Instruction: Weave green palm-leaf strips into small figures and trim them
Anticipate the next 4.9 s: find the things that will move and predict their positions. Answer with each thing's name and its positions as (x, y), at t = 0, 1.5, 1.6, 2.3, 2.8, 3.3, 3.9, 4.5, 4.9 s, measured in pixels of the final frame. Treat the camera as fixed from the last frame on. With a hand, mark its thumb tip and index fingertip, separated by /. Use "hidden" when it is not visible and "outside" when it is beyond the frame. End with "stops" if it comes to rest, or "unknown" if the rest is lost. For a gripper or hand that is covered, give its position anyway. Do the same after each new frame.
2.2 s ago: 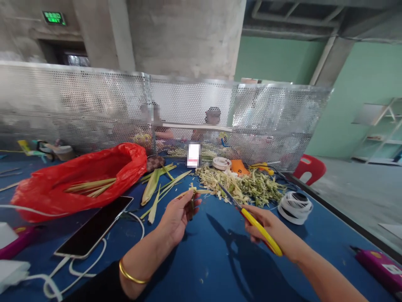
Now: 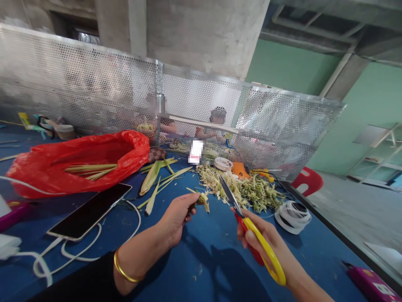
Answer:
scissors with yellow and red handles: (247, 225) (245, 229) (242, 225) (247, 235) stops
small woven palm-leaf figure: (202, 199) (211, 208) (210, 204) (210, 201) (212, 204) (212, 206) (211, 210) (214, 203) (212, 201)
left hand: (201, 194)/(202, 200) (211, 204)/(213, 209) (210, 201)/(211, 203) (212, 200)/(206, 205) (210, 198)/(211, 210) (212, 202)/(213, 204) (209, 208)/(209, 211) (218, 210)/(214, 207) (214, 209)/(211, 206)
right hand: (243, 228)/(233, 210) (239, 229)/(233, 219) (243, 227)/(238, 214) (207, 200)/(209, 205) (216, 203)/(217, 205) (217, 201)/(218, 208) (213, 205)/(216, 214) (223, 194)/(219, 205) (217, 204)/(219, 212)

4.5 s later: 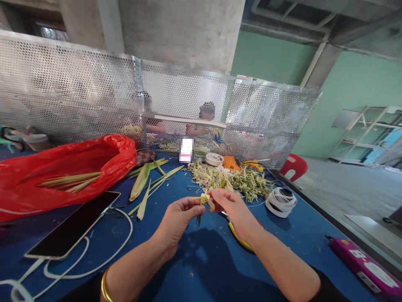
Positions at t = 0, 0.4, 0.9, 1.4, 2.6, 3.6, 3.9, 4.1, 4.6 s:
small woven palm-leaf figure: (205, 200) (203, 198) (209, 202) (215, 197) hidden hidden hidden hidden hidden
left hand: (209, 207)/(206, 204) (205, 206)/(203, 203) (211, 207)/(212, 214) (215, 217)/(211, 220) (206, 218)/(205, 217) (162, 187)/(162, 186) unknown
right hand: (212, 191)/(210, 202) (208, 201)/(211, 208) (210, 197)/(211, 203) (217, 191)/(219, 199) (217, 203)/(219, 200) (241, 210)/(242, 209) (227, 212)/(228, 209) (223, 213)/(224, 210) (220, 216)/(221, 214)

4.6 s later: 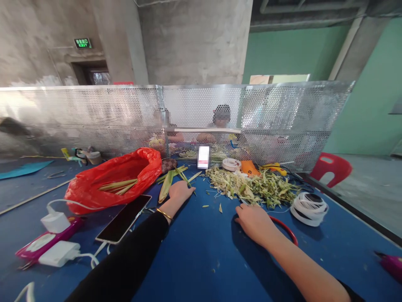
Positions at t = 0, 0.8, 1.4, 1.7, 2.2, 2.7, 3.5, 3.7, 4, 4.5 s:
narrow green palm-leaf strip: hidden hidden (219, 205) (208, 210) (219, 197) (220, 204) (226, 201) (225, 204) (219, 210) (215, 211)
narrow green palm-leaf strip: hidden hidden hidden hidden hidden (173, 195) (197, 196) (207, 201) (207, 203) (210, 209)
left hand: (189, 189)/(186, 185) (194, 189)/(190, 186) (208, 202)/(208, 203) (215, 210)/(216, 216) (183, 193)/(179, 196) (169, 201)/(167, 206) (196, 200)/(195, 206) (216, 212)/(214, 212) (219, 213)/(215, 219) (222, 218)/(221, 226)
right hand: (239, 219)/(240, 217) (238, 220)/(240, 218) (227, 213)/(228, 224) (218, 222)/(220, 236) (231, 211)/(228, 223) (230, 219)/(233, 230) (225, 213)/(226, 222) (219, 217)/(220, 226) (214, 223)/(217, 235) (215, 225)/(213, 240)

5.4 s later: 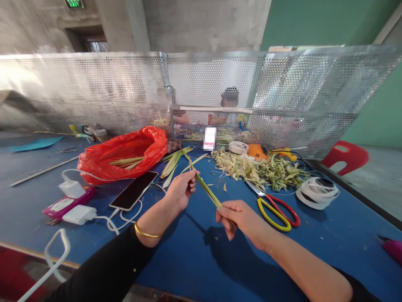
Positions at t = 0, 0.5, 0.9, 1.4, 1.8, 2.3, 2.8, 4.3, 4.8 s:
narrow green palm-leaf strip: (208, 190) (206, 190) (206, 190) (209, 195) (214, 194) (224, 212) stops
narrow green palm-leaf strip: (205, 188) (203, 189) (203, 189) (207, 194) (212, 193) (222, 214) stops
wide pale palm leaf: (169, 178) (169, 178) (169, 178) (169, 178) (181, 171) (203, 157) (230, 163) (220, 188) (222, 186)
left hand: (197, 171)/(198, 175) (191, 166)/(189, 173) (190, 166)/(192, 172) (196, 171)/(199, 179) (187, 170)/(184, 170) (194, 152)/(193, 155) (211, 170)/(215, 169) (225, 185)/(223, 189) (228, 190)/(225, 189)
right hand: (216, 209)/(220, 223) (216, 209)/(219, 224) (215, 209)/(219, 224) (216, 211)/(217, 224) (222, 209)/(225, 216) (226, 195)/(229, 181) (234, 184)/(231, 193) (225, 194)/(230, 202) (228, 191)/(231, 197)

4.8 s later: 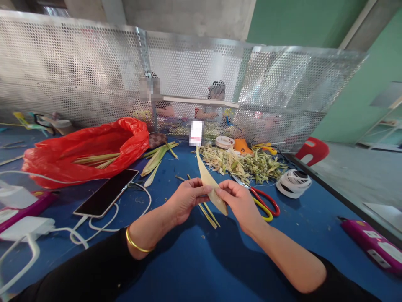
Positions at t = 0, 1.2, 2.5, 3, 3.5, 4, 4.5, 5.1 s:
wide pale palm leaf: (209, 184) (216, 186) (213, 184) (212, 188) (212, 182) (216, 189) (210, 188) (217, 191)
left hand: (216, 188)/(212, 187) (219, 192)/(215, 191) (208, 174)/(214, 183) (216, 184)/(211, 193) (215, 182)/(209, 190) (219, 184)/(214, 191) (211, 178)/(204, 186) (214, 172)/(210, 180)
right hand: (215, 189)/(218, 194) (216, 192)/(219, 196) (220, 185)/(221, 193) (214, 189)/(218, 200) (222, 186)/(224, 194) (218, 185)/(224, 201) (237, 176)/(237, 188) (241, 170)/(237, 179)

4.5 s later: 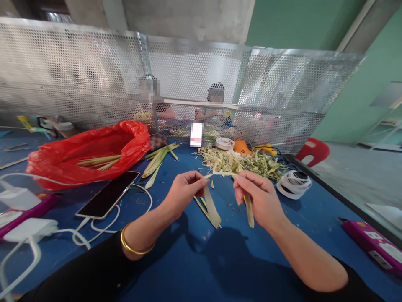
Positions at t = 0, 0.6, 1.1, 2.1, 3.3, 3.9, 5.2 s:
wide pale palm leaf: (210, 189) (215, 192) (229, 187) (207, 183) (185, 172) (225, 178) (223, 175)
left hand: (211, 179)/(205, 187) (215, 173)/(210, 181) (233, 166)/(227, 175) (209, 178)/(206, 183) (219, 196)/(225, 189) (233, 178)/(222, 186) (230, 179)/(224, 187)
right hand: (237, 177)/(237, 189) (241, 172)/(237, 181) (230, 183)/(222, 193) (215, 190)/(211, 201) (216, 196)/(216, 203) (237, 174)/(238, 176) (239, 174)/(235, 170)

